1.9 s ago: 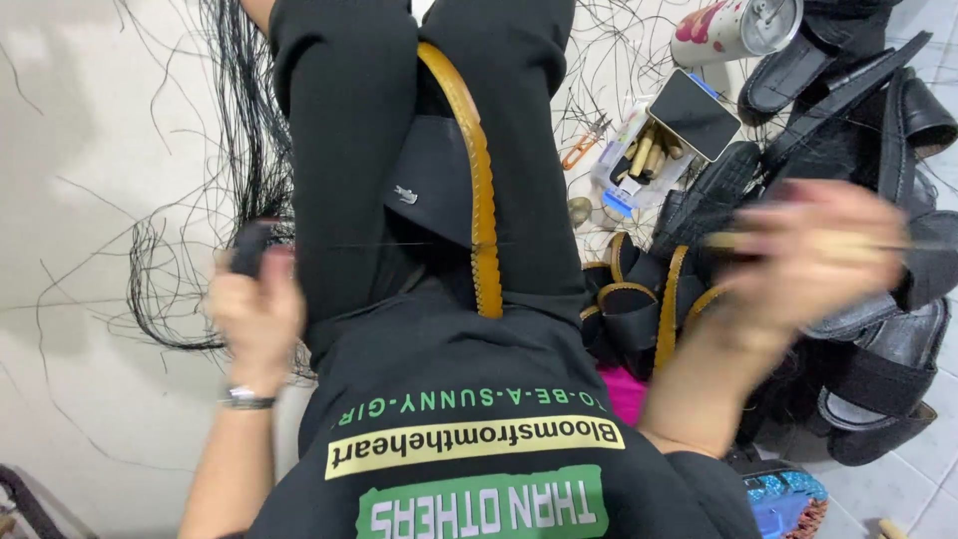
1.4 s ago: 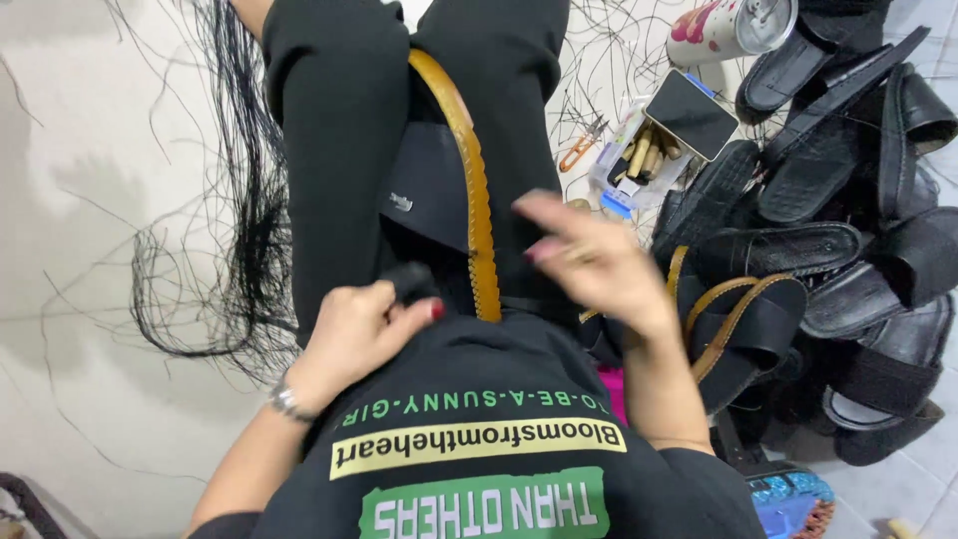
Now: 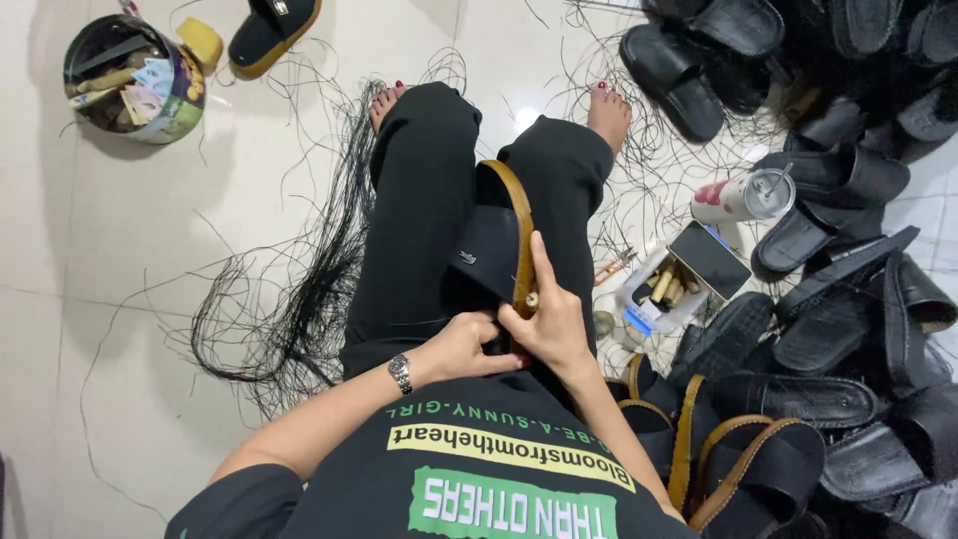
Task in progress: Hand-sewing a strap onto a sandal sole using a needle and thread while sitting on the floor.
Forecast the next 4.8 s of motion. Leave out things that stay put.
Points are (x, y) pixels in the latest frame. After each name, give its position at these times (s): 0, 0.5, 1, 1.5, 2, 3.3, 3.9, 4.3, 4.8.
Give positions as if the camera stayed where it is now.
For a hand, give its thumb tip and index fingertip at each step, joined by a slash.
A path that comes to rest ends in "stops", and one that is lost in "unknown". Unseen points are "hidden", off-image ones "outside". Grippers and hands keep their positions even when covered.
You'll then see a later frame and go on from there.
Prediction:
black slide sandal with tan sole: (501, 247) (500, 246) (511, 248) (514, 243) (522, 240) (511, 248) stops
wooden-handled sewing awl: (531, 299) (601, 281) (572, 307) (576, 306) (579, 297) (545, 296) (551, 306) (584, 336) (544, 327)
black sewing thread strand: hidden (430, 279) hidden hidden hidden (483, 311) (510, 319) (466, 303) (488, 319)
left hand: (520, 362)/(480, 357) (285, 267)/(275, 259) (476, 288)/(469, 250) (493, 264)/(481, 258) (530, 264)/(503, 263) (457, 333)/(457, 317) (497, 328)/(497, 320) (449, 313)/(448, 296) (467, 316)/(465, 297)
right hand: (507, 306)/(537, 230) (622, 324)/(604, 276) (572, 321)/(543, 292) (580, 323)/(548, 288) (587, 333)/(557, 288) (554, 303)/(544, 287) (559, 317)/(538, 303) (541, 339)/(538, 329) (563, 309)/(554, 301)

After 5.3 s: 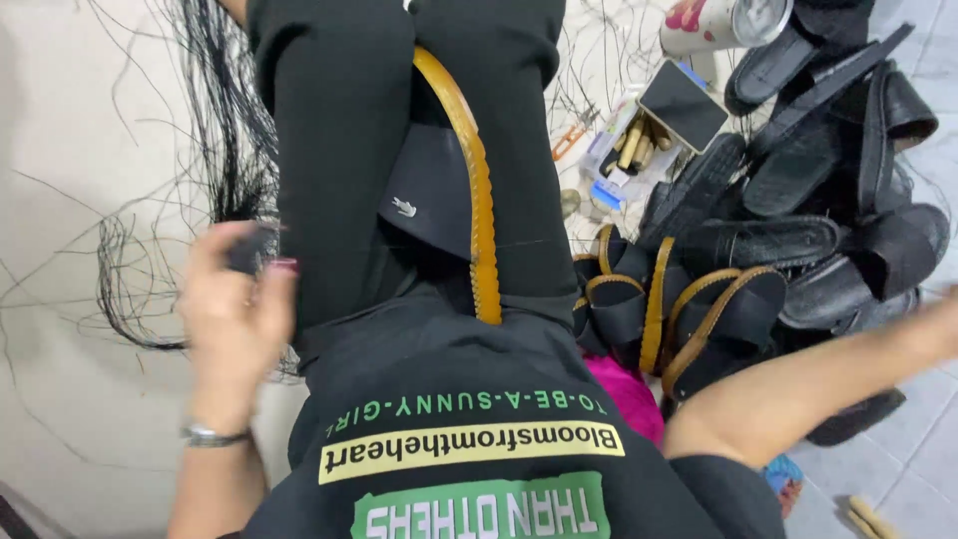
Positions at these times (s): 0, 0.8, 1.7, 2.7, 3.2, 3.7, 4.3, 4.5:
wooden-handled sewing awl: (541, 246) (588, 212) (533, 251) (505, 238) (495, 240) (485, 243) (531, 272) (550, 280)
black sewing thread strand: (524, 243) (514, 231) (532, 189) (532, 189) (414, 275) (441, 248) (387, 252) (394, 255)
left hand: (283, 269)/(259, 302) (395, 270)/(347, 293) (389, 237)/(365, 179) (447, 202)/(437, 233) (388, 294)/(384, 303) (427, 252)/(419, 245) (366, 263)/(357, 242) (370, 263)/(360, 244)
right hand: (935, 260)/(907, 211) (537, 206)/(536, 208) (531, 271)/(484, 235) (519, 246)/(490, 224) (518, 259)/(502, 252) (503, 247)/(498, 242) (497, 275)/(490, 258) (519, 295)/(517, 299)

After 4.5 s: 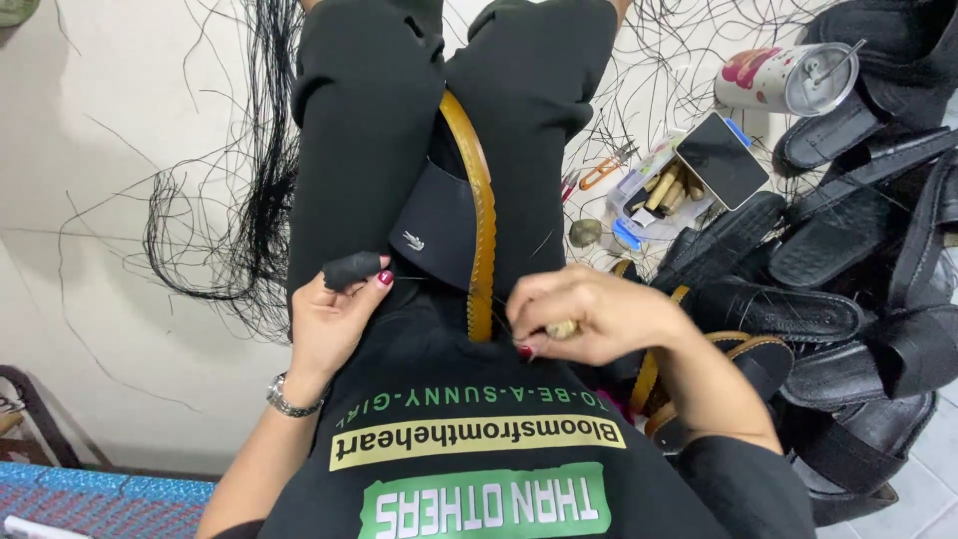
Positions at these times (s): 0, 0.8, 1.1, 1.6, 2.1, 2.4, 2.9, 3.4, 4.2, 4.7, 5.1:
black slide sandal with tan sole: (454, 217) (454, 217) (454, 217) (454, 217) (454, 217) (467, 238) (482, 223) (474, 224) (473, 219) (468, 229) (468, 228)
wooden-handled sewing awl: (560, 328) (574, 320) (578, 317) (555, 293) (555, 301) (555, 307) (564, 297) hidden hidden (538, 308) (556, 298)
black sewing thread strand: (410, 279) (456, 286) (479, 315) (486, 302) (524, 259) (534, 249) stops
left hand: (386, 281)/(379, 260) (320, 266)/(304, 258) (421, 350)/(417, 337) (423, 331)/(383, 354) (203, 260)/(161, 265) (462, 335)/(447, 221) (496, 319)/(488, 222) (507, 317)/(479, 244) (498, 323)/(471, 242) (498, 321)/(436, 206) (481, 320)/(442, 211)

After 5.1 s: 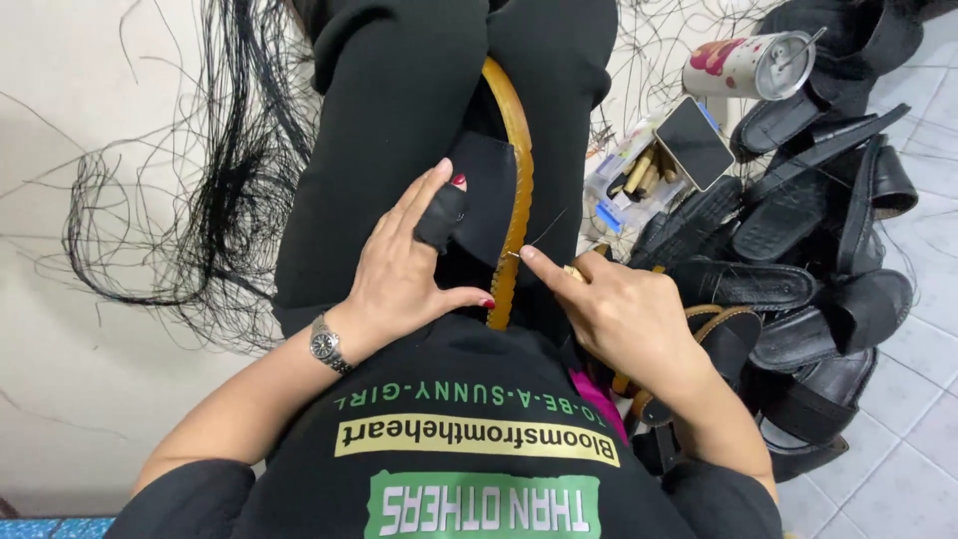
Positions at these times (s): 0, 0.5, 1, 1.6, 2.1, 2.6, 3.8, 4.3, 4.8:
wooden-handled sewing awl: (569, 273) (572, 267) (555, 262) (536, 257) (525, 253) (583, 310) hidden (597, 245) (569, 227)
black sewing thread strand: (548, 228) (548, 228) (550, 231) (553, 235) (475, 262) (442, 276) hidden (541, 252) (514, 249)
left hand: (484, 298)/(456, 180) (510, 293)/(494, 216) (515, 294)/(478, 228) (415, 294)/(417, 281) (457, 260)/(448, 248) (385, 278)/(381, 257) (418, 279)/(399, 267) (435, 310)/(447, 266) (433, 330)/(381, 359)
right hand: (564, 286)/(532, 241) (578, 288)/(542, 231) (568, 267)/(528, 237) (543, 268)/(541, 250) (545, 259)/(543, 251) (551, 327)/(558, 267) (673, 245)/(683, 240) (558, 237)/(558, 240) (531, 213)/(530, 221)

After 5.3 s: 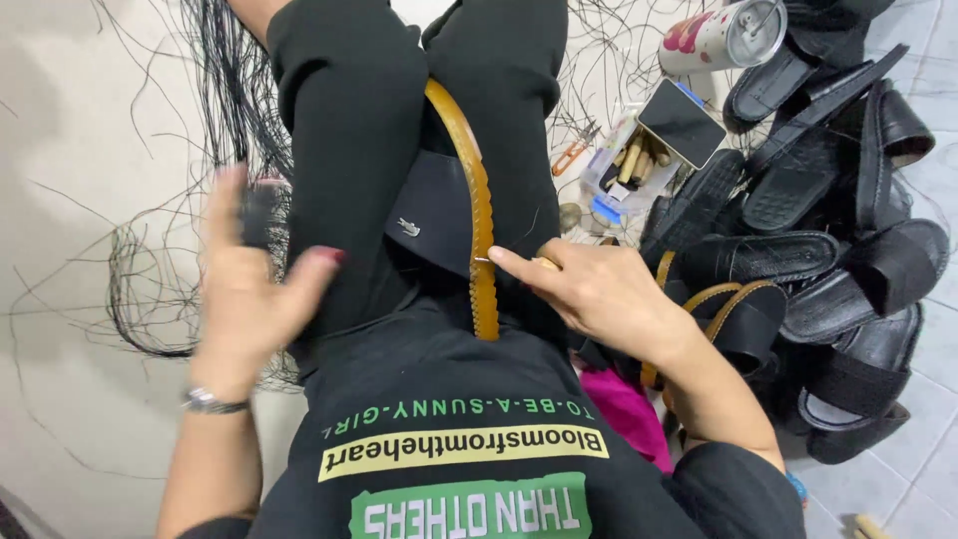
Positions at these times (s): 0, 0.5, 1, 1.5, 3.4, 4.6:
wooden-handled sewing awl: (542, 265) (534, 269) hidden hidden (816, 212) (554, 236)
black sewing thread strand: (507, 246) (532, 236) hidden hidden (547, 259) (486, 266)
left hand: (316, 256)/(270, 205) (441, 254)/(430, 258) (443, 241)/(432, 250) (405, 335)/(410, 326) (357, 287)/(348, 292) (397, 335)/(346, 364)
right hand: (541, 283)/(500, 247) (542, 277)/(499, 247) (520, 266)/(493, 243) (515, 264)/(501, 255) (815, 201)/(837, 157) (513, 242)/(512, 248)

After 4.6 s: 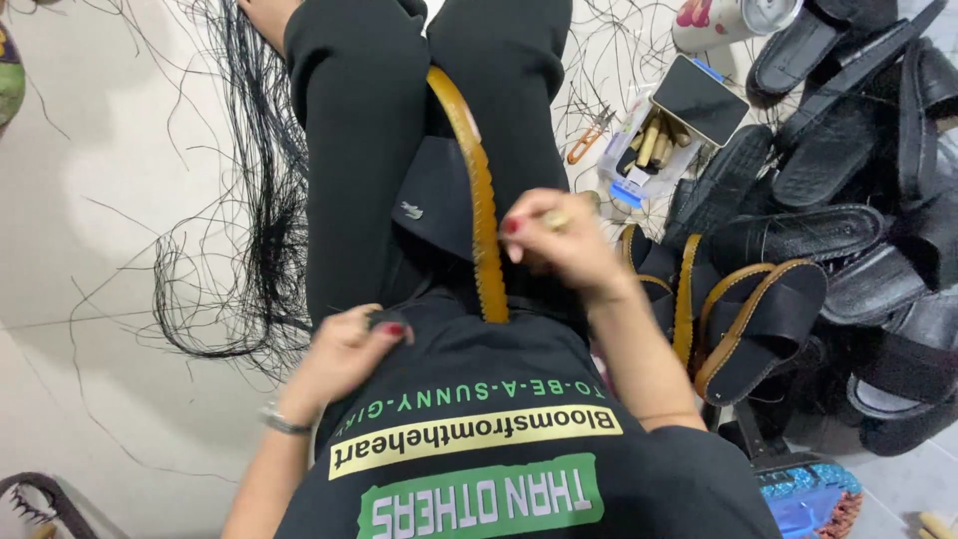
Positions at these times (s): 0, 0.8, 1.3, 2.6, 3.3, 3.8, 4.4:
black slide sandal with tan sole: (455, 195) (454, 195) (463, 190) (470, 165) (426, 206) stops
wooden-handled sewing awl: (552, 220) (542, 241) (538, 233) hidden hidden hidden (565, 280)
black sewing thread strand: (486, 255) hidden hidden (488, 227) (423, 260) (464, 262) (432, 275)
left hand: (401, 328)/(351, 358) (461, 289)/(424, 168) (483, 283)/(444, 167) (473, 291)/(449, 240) (391, 297)/(398, 277) (450, 259)/(440, 255) (405, 280)/(400, 260)
right hand: (510, 228)/(510, 234) (547, 258)/(503, 226) (553, 256)/(514, 215) (555, 190)/(540, 181) (512, 237)/(494, 216) (506, 241)/(499, 227) (527, 285)/(520, 275)

